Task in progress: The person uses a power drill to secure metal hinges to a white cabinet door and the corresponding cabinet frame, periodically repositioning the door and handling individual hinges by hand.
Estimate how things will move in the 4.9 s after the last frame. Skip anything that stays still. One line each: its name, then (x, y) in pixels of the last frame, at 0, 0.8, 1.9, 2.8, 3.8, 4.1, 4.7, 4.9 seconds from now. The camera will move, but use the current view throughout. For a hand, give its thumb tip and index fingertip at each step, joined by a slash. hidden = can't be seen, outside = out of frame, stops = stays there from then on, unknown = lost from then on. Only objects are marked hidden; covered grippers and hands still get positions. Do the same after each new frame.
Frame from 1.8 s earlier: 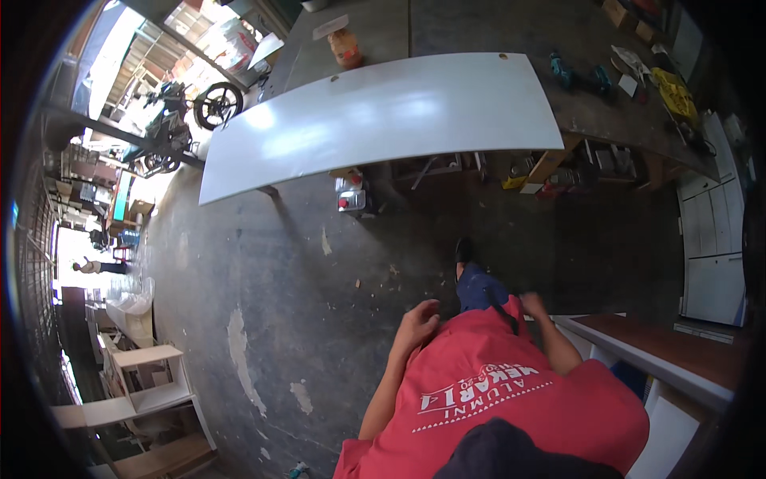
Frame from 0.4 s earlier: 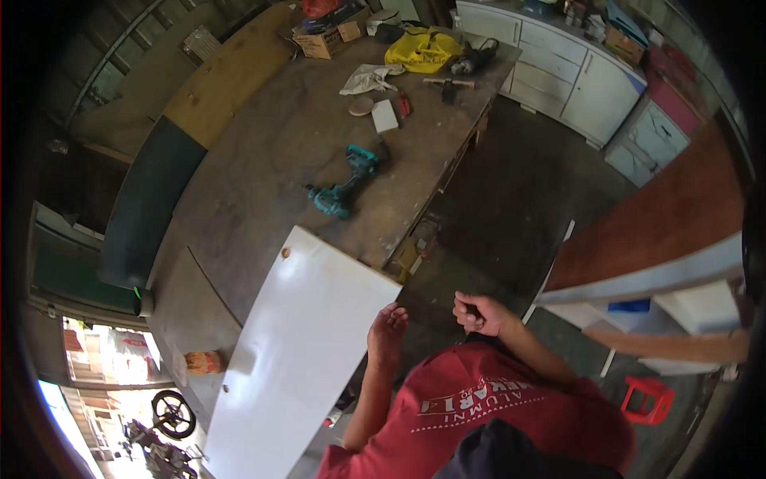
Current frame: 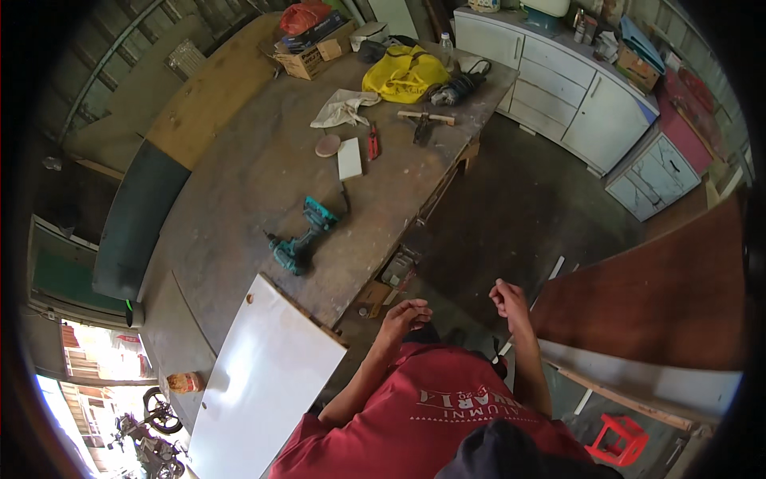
small clear plastic bag of screws: hidden (398, 27) (394, 42) (391, 24) (395, 32) (389, 20) (411, 70) (420, 97)
left hand: (417, 308)/(424, 304) (397, 166)/(397, 166) (443, 162)/(434, 171) (446, 163)/(437, 168) (451, 164)/(442, 169) (441, 152)/(433, 155) (415, 106)/(415, 108) (413, 134)/(415, 135)
right hand: (495, 280)/(491, 296) (460, 96)/(461, 108) (397, 58)/(399, 61) (398, 34)/(399, 39) (398, 42)/(400, 45) (392, 34)/(392, 36) (404, 100)/(406, 101) (407, 118)/(402, 119)

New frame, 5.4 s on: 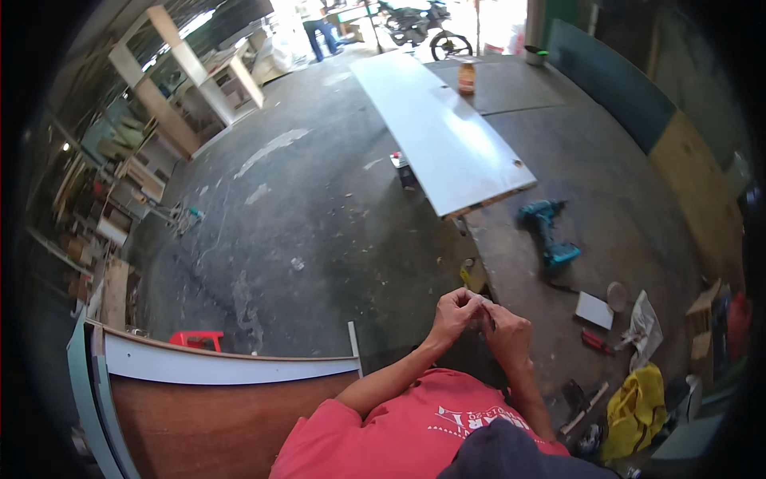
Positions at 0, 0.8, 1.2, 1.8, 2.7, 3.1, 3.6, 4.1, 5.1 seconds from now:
teal cordless drill: (547, 232) (547, 232) (547, 232) (547, 232) (547, 232) (547, 232) (547, 232) (547, 232) (561, 260)
small clear plastic bag of screws: (480, 303) (359, 204) (357, 165) (347, 126) (326, 106) (328, 105) (335, 111) (351, 121) (372, 148)
left hand: (479, 296)/(481, 302) (358, 210)/(364, 211) (350, 166)/(355, 169) (341, 124)/(343, 123) (329, 109)/(329, 110) (332, 109)/(333, 110) (332, 111)/(332, 111) (355, 128)/(358, 133) (374, 147)/(376, 152)
right hand: (483, 312)/(486, 304) (362, 203)/(368, 209) (363, 158)/(365, 161) (353, 123)/(358, 122) (335, 84)/(327, 90) (332, 87)/(325, 94) (338, 111)/(339, 107) (353, 116)/(356, 112) (559, 267)/(573, 255)

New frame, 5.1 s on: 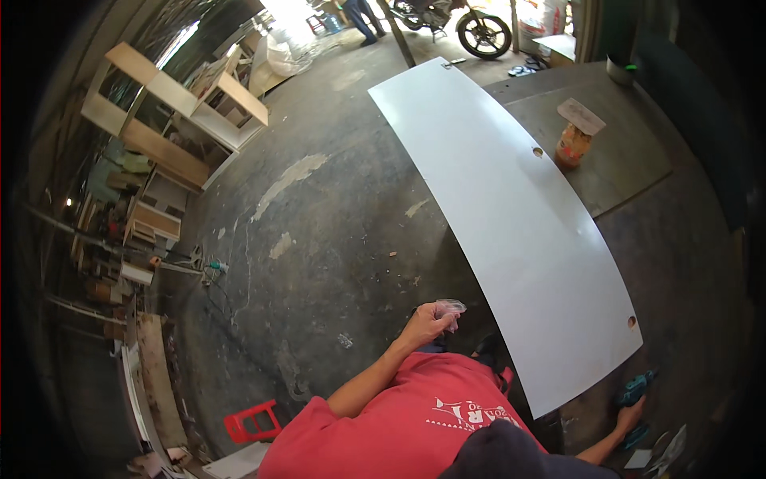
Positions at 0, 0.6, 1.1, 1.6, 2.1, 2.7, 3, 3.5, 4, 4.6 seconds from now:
teal cordless drill: (633, 404) (592, 338) (357, 201) (345, 124) (333, 73) (353, 61) (377, 53) (418, 46) (423, 45) (431, 35)
small clear plastic bag of screws: (449, 311) (396, 267) (300, 244) (307, 197) (317, 139) (341, 69) (373, 66) (428, 63) (460, 75) (460, 73)
left hand: (452, 313)/(455, 319) (400, 268)/(407, 271) (304, 239)/(313, 240) (310, 192)/(317, 195) (321, 134)/(326, 137) (344, 67)/(347, 72) (375, 64)/(377, 69) (431, 64)/(430, 66) (458, 73)/(463, 77) (458, 72)/(462, 76)
right hand: (629, 407)/(645, 393) (599, 326)/(602, 318) (399, 216)/(404, 208) (375, 145)/(379, 143) (358, 95)/(361, 94) (363, 82)/(368, 86) (391, 72)/(390, 80) (430, 64)/(426, 73) (433, 62)/(425, 70) (440, 54)/(435, 60)

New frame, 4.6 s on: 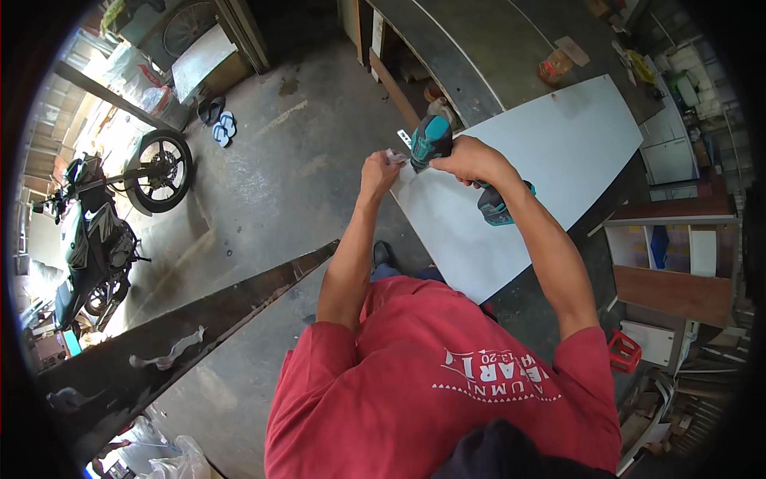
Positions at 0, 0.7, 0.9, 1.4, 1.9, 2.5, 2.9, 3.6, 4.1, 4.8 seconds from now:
teal cordless drill: (449, 157) (454, 154) (454, 154) (477, 151) (476, 152) (473, 152) (472, 153) (468, 150) (469, 150) (509, 203)
small clear plastic bag of screws: (394, 158) (412, 167) (412, 166) (397, 158) (423, 162) stops
left hand: (397, 161)/(399, 157) (417, 172)/(414, 165) (417, 171)/(413, 164) (404, 154)/(409, 154) (427, 166)/(428, 158) (422, 167)/(425, 159) (422, 168)/(427, 158) (426, 167)/(426, 160) (430, 167)/(426, 158) (427, 160)/(426, 155)
right hand: (438, 165)/(459, 176) (442, 166)/(464, 176) (443, 166)/(467, 176) (459, 155)/(479, 170) (459, 157)/(481, 172) (458, 159)/(481, 174) (458, 159)/(482, 174) (456, 158)/(477, 169) (460, 159)/(478, 170) (491, 205)/(503, 222)

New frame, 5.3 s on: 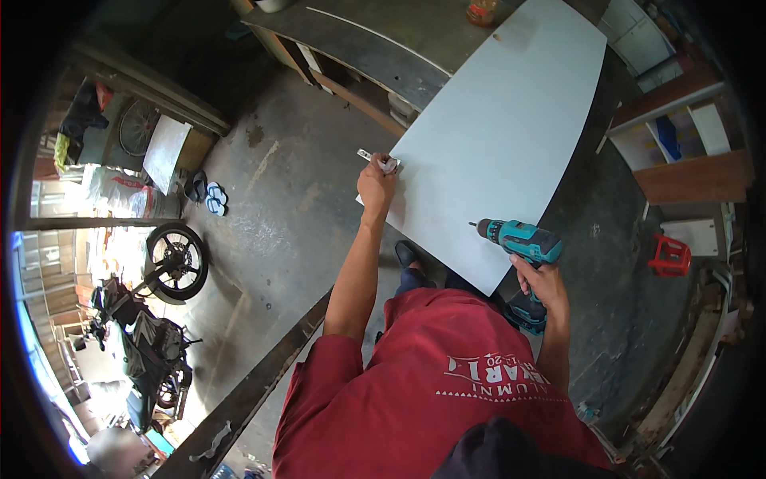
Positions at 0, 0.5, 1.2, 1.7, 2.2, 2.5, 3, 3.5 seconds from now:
teal cordless drill: (527, 256) (554, 272) (576, 303) (573, 300) (573, 283) (587, 276) (624, 248) (632, 178)
small clear plastic bag of screws: (388, 165) (381, 164) (349, 157) (364, 186) (465, 222) (488, 208) (563, 188) (588, 90)
metal cabinet hinge: (373, 159) (369, 157) (368, 160) (390, 172) (462, 201) (494, 180) (576, 167) (595, 73)
left hand: (389, 166)/(386, 159) (384, 164)/(378, 160) (374, 160)/(363, 167) (385, 174)/(387, 183) (451, 195)/(467, 196) (481, 181)/(492, 181) (556, 165)/(563, 173) (580, 74)/(585, 80)
right hand: (513, 257)/(517, 266) (544, 272)/(545, 279) (567, 300)/(567, 308) (563, 296)/(564, 306) (563, 284)/(565, 291) (577, 276)/(580, 286) (619, 250)/(619, 247) (629, 184)/(628, 184)

